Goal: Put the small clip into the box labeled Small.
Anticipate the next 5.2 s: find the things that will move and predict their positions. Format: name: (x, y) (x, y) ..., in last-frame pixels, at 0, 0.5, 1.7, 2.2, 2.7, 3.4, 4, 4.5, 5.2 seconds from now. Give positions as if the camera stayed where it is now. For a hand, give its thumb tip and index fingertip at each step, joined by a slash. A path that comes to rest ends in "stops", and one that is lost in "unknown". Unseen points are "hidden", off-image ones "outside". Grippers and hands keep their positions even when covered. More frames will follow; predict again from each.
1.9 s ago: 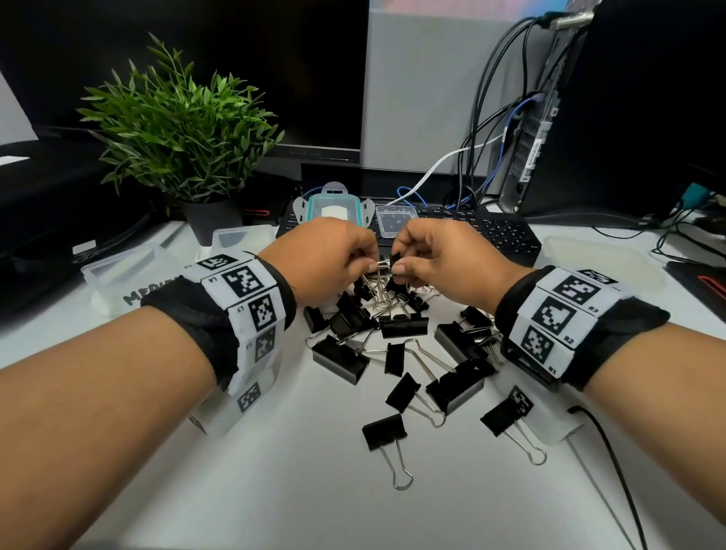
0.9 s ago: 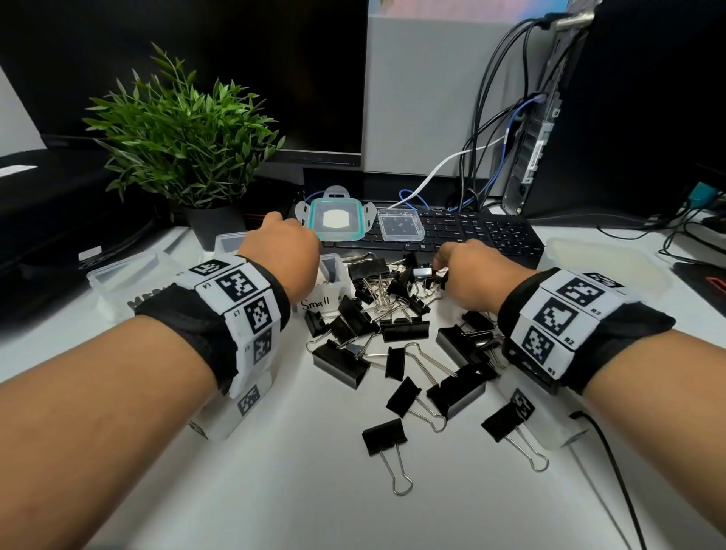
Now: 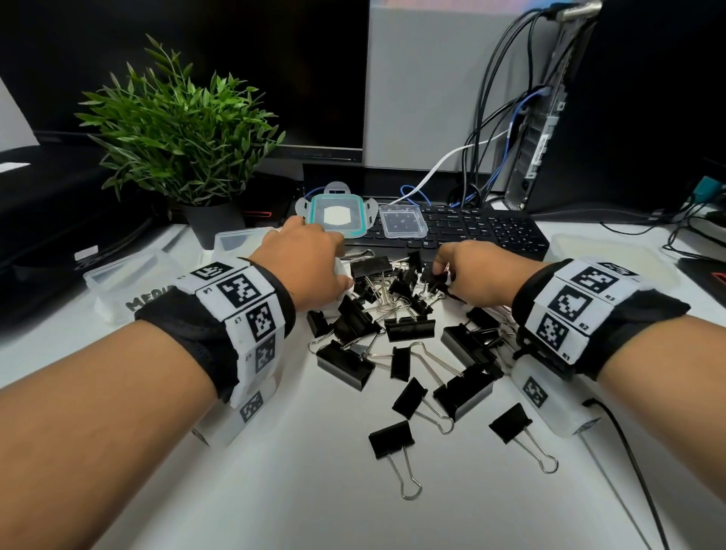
clear plastic box labeled Small: (338, 278) (329, 294) stops
small black binder clip: (436, 278) (433, 272) (392, 271) (368, 256) (325, 275) hidden hidden hidden hidden
small black binder clip: hidden hidden hidden hidden hidden (431, 284) (435, 296) (432, 298) (387, 273)
left hand: (357, 272)/(345, 244) (361, 269)/(360, 254) (384, 271)/(385, 266) (354, 240)/(360, 244) (298, 252)/(309, 255) (356, 267)/(336, 247) (356, 268)/(336, 253) (345, 257)/(338, 253) (371, 269)/(376, 258)
right hand: (458, 282)/(435, 275) (442, 288)/(455, 285) (401, 279)/(403, 276) (401, 272)/(396, 264) (436, 294)/(401, 265) (438, 295)/(416, 287) (437, 281)/(428, 291) (430, 293)/(440, 292) (398, 282)/(398, 281)

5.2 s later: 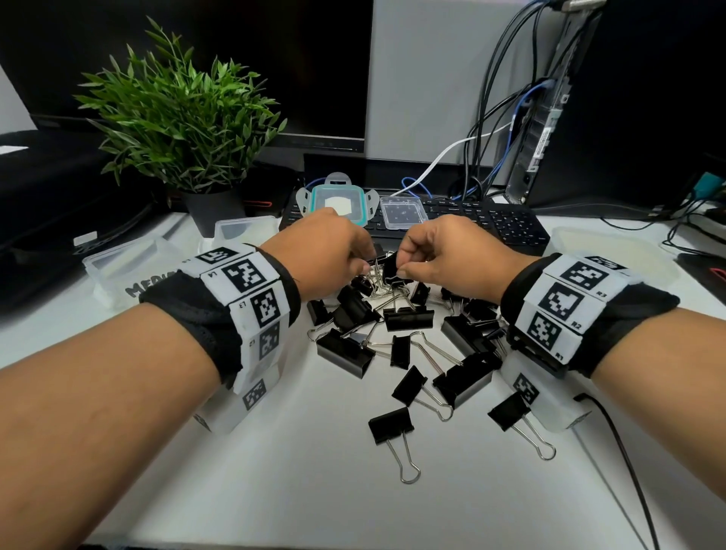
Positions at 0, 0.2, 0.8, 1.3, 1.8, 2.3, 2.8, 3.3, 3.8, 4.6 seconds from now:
small black binder clip: (388, 262) (388, 261) (335, 234) hidden hidden hidden hidden hidden hidden hidden
small black binder clip: hidden hidden hidden (455, 267) (455, 267) (451, 278) (449, 272) (447, 266) (445, 260) (390, 258)
left hand: (373, 258)/(378, 247) (380, 262)/(382, 255) (309, 215)/(317, 216) (309, 242)/(315, 244) (309, 240)/(326, 243) (327, 241)/(336, 246) (349, 244)/(352, 251) (350, 248)/(354, 255) (352, 250)/(355, 258) (381, 254)/(378, 255)
right hand: (399, 272)/(399, 271) (395, 270)/(398, 265) (417, 246)/(417, 248) (476, 241)/(472, 253) (471, 280)/(453, 263) (457, 278)/(450, 274) (446, 273)/(448, 277) (445, 281)/(442, 283) (452, 285)/(454, 284) (387, 272)/(383, 243)

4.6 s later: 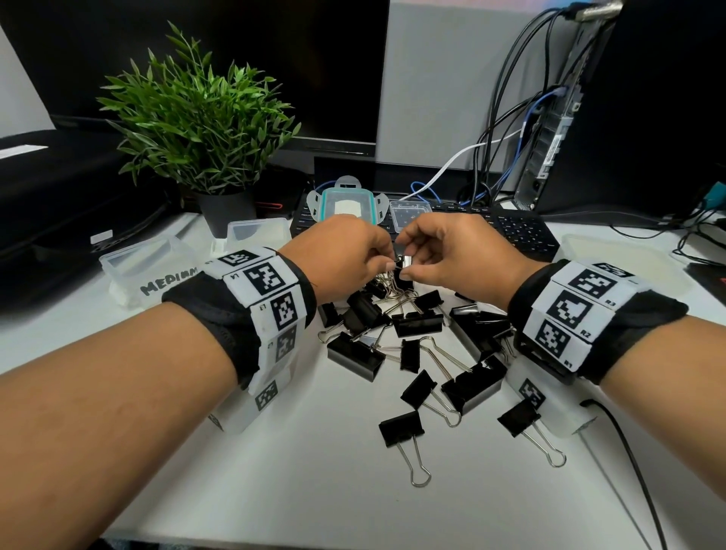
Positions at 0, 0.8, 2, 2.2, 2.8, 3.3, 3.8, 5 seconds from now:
small black binder clip: (402, 262) (340, 259) hidden hidden hidden hidden hidden hidden
small black binder clip: hidden hidden (442, 287) (442, 285) (399, 269) (394, 272) (382, 243) hidden
small black binder clip: hidden hidden hidden hidden hidden hidden (442, 284) (441, 268)
left hand: (393, 258)/(389, 259) (310, 252)/(325, 256) (364, 259)/(349, 233) (364, 260)/(350, 234) (376, 262)/(391, 249) (386, 261)/(401, 258) (368, 233)/(372, 235) (342, 251)/(353, 263)
right hand: (398, 276)/(394, 247) (462, 282)/(458, 273) (450, 295)/(451, 287) (449, 289)/(453, 278) (409, 279)/(409, 255) (401, 276)/(409, 253) (431, 248)/(426, 246) (459, 263)/(447, 267)

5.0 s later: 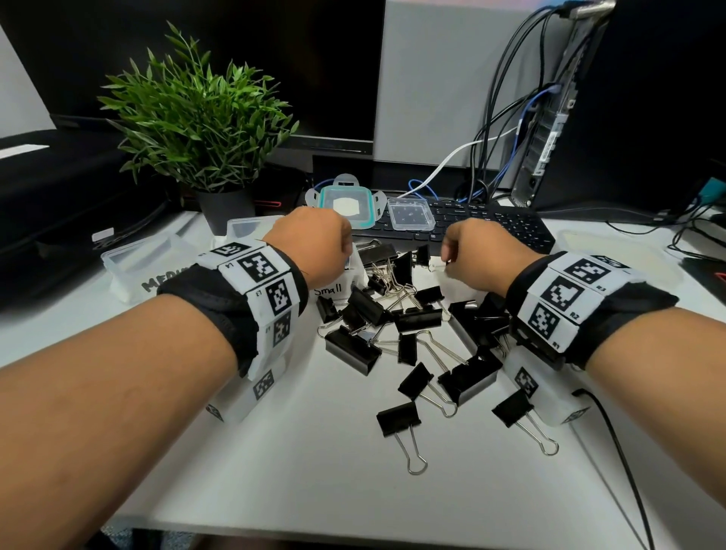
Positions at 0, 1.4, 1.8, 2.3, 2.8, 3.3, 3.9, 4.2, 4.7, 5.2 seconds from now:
clear plastic box labeled Small: (343, 279) (343, 279) (343, 279) (343, 279) (343, 279) (343, 279) (349, 264) (356, 266) (349, 276) (349, 276)
small black binder clip: (438, 264) (340, 262) hidden hidden hidden hidden hidden hidden hidden hidden
small black binder clip: hidden hidden hidden hidden (445, 277) (441, 276) (444, 283) (438, 278) (402, 254) (386, 256)
left hand: (340, 248)/(351, 259) (316, 244)/(318, 246) (331, 246)/(333, 248) (356, 251)/(349, 249) (354, 252)/(350, 252) (368, 252)/(353, 236) (359, 275)/(342, 235) (364, 279)/(345, 235) (376, 251)/(371, 240) (377, 246)/(377, 250)
right hand: (456, 259)/(444, 263) (441, 263)/(433, 265) (455, 267)/(415, 240) (453, 276)/(450, 270) (452, 257)/(458, 252) (444, 280)/(437, 270) (453, 289)/(447, 285) (447, 278)/(444, 277) (410, 254)/(408, 248) (392, 263)/(397, 253)

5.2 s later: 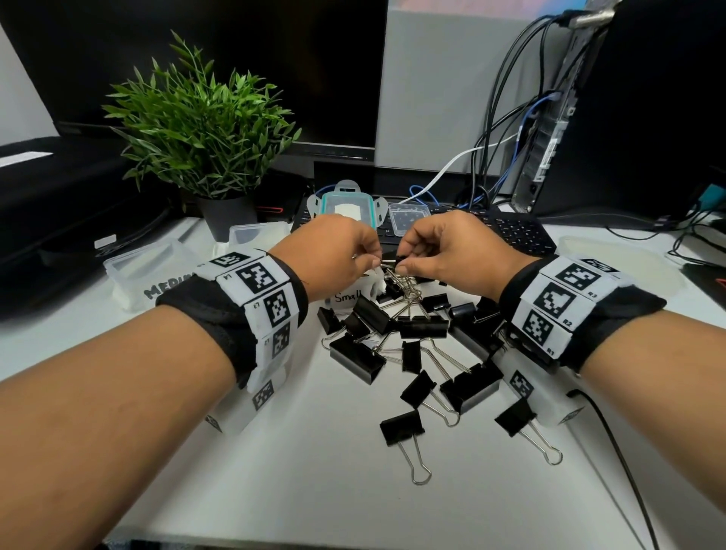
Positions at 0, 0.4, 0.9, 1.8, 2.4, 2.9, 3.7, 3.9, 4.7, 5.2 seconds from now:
small black binder clip: (388, 263) (351, 253) (346, 267) hidden hidden hidden hidden hidden hidden hidden
small black binder clip: hidden (444, 280) (444, 280) (420, 264) (402, 251) (384, 257) (343, 267) hidden hidden hidden
left hand: (380, 253)/(380, 257) (322, 241)/(331, 243) (331, 255)/(330, 260) (343, 255)/(348, 261) (375, 254)/(371, 256) (381, 247)/(370, 250) (318, 241)/(319, 245) (319, 247)/(318, 249) (343, 251)/(340, 254) (353, 257)/(340, 243)
right hand: (395, 270)/(399, 260) (460, 251)/(443, 258) (452, 278)/(445, 280) (453, 285)/(452, 287) (410, 253)/(400, 251) (394, 259)/(389, 254) (405, 290)/(381, 292) (418, 293)/(385, 299) (408, 302)/(410, 307) (415, 289)/(398, 299)

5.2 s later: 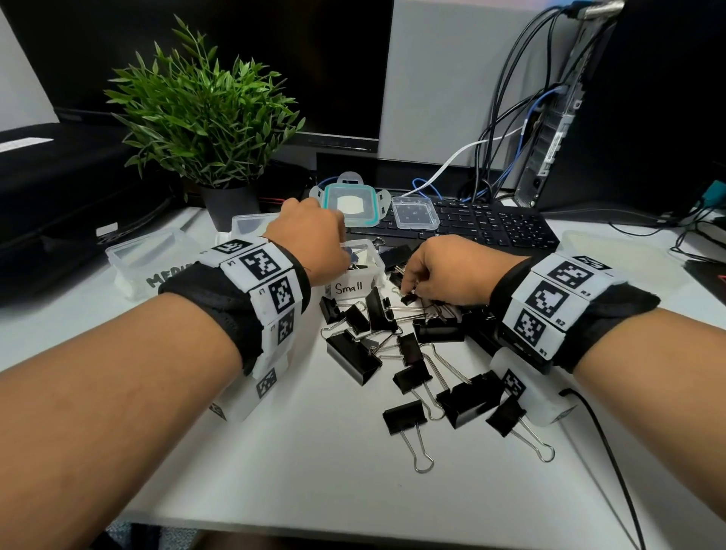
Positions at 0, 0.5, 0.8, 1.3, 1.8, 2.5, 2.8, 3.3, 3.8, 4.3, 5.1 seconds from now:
small black binder clip: (408, 298) (409, 298) (409, 297) (409, 297) (404, 288) (401, 257) (399, 243) (385, 249) (359, 258) hidden hidden
left hand: (357, 248)/(344, 234) (348, 282)/(340, 237) (354, 290)/(348, 235) (358, 288)/(352, 233) (357, 289)/(351, 234) (358, 289)/(352, 233) (384, 261)/(381, 229) (378, 241)/(378, 243) (336, 238)/(346, 246) (381, 265)/(356, 231) (344, 252)/(331, 239)
right hand: (418, 281)/(401, 291) (396, 297)/(424, 294) (401, 291)/(412, 282) (407, 300)/(419, 291) (413, 285)/(414, 280) (417, 292)/(412, 290) (407, 247)/(402, 244) (395, 252)/(391, 250) (428, 239)/(419, 247) (432, 280)/(385, 249) (455, 256)/(457, 272)

